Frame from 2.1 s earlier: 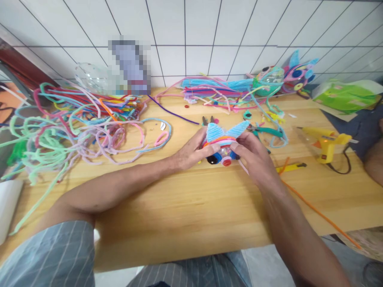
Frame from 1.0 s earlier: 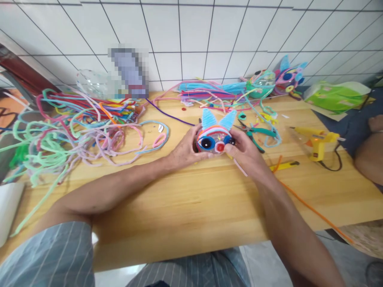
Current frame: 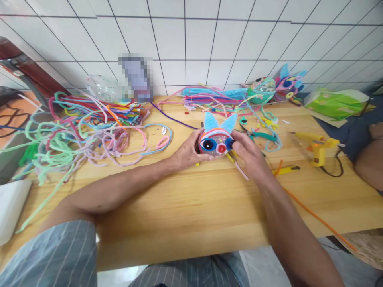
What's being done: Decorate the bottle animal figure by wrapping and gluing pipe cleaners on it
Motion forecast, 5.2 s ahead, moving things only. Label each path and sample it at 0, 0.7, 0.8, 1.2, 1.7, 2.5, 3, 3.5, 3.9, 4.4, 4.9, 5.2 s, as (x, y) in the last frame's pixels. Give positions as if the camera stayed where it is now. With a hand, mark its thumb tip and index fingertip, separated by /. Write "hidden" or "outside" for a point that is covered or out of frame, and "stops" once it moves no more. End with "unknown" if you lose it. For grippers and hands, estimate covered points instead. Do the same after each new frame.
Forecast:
left hand: (215, 160)/(210, 128) (215, 161)/(209, 129) (215, 161)/(210, 129) (217, 159)/(211, 129) (215, 162)/(213, 132) (213, 158)/(213, 136) (215, 159)/(208, 132) (216, 158)/(206, 136) (216, 158)/(205, 135) stops

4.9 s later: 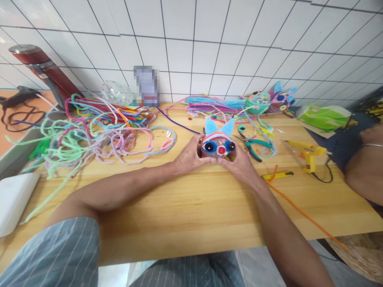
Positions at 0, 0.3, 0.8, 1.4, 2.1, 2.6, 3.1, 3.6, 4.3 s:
left hand: (217, 161)/(207, 137) (216, 160)/(208, 137) (216, 159)/(208, 136) (216, 158)/(208, 135) (216, 157)/(208, 135) (215, 157)/(206, 133) (199, 139)/(197, 126) unknown
right hand: (213, 159)/(221, 139) (213, 158)/(220, 139) (214, 158)/(221, 140) (214, 157)/(220, 139) (214, 157)/(220, 140) (215, 158)/(223, 138) (237, 153)/(248, 124) (219, 157)/(222, 140) (218, 156)/(220, 143)

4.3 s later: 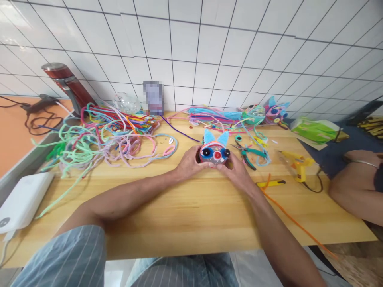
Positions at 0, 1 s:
right hand: (215, 163)/(217, 151) (219, 165)/(225, 149)

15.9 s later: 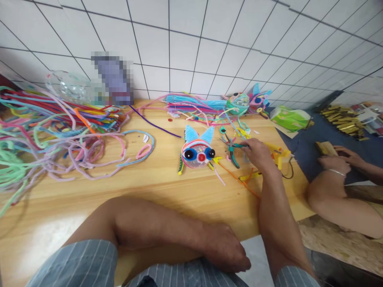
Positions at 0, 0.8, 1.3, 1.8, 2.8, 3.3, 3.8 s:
teal-handled pliers: (233, 147) (238, 150) (237, 154) stops
short light blue pipe cleaner piece: hidden (226, 143) (226, 143) (226, 142) (234, 139) (238, 145) (224, 210)
right hand: (242, 148)/(238, 146) (250, 151)/(247, 151) (246, 144)/(244, 144) (231, 145)/(231, 149) (234, 144)/(233, 146) (242, 147)/(241, 145) (231, 210)/(230, 213)

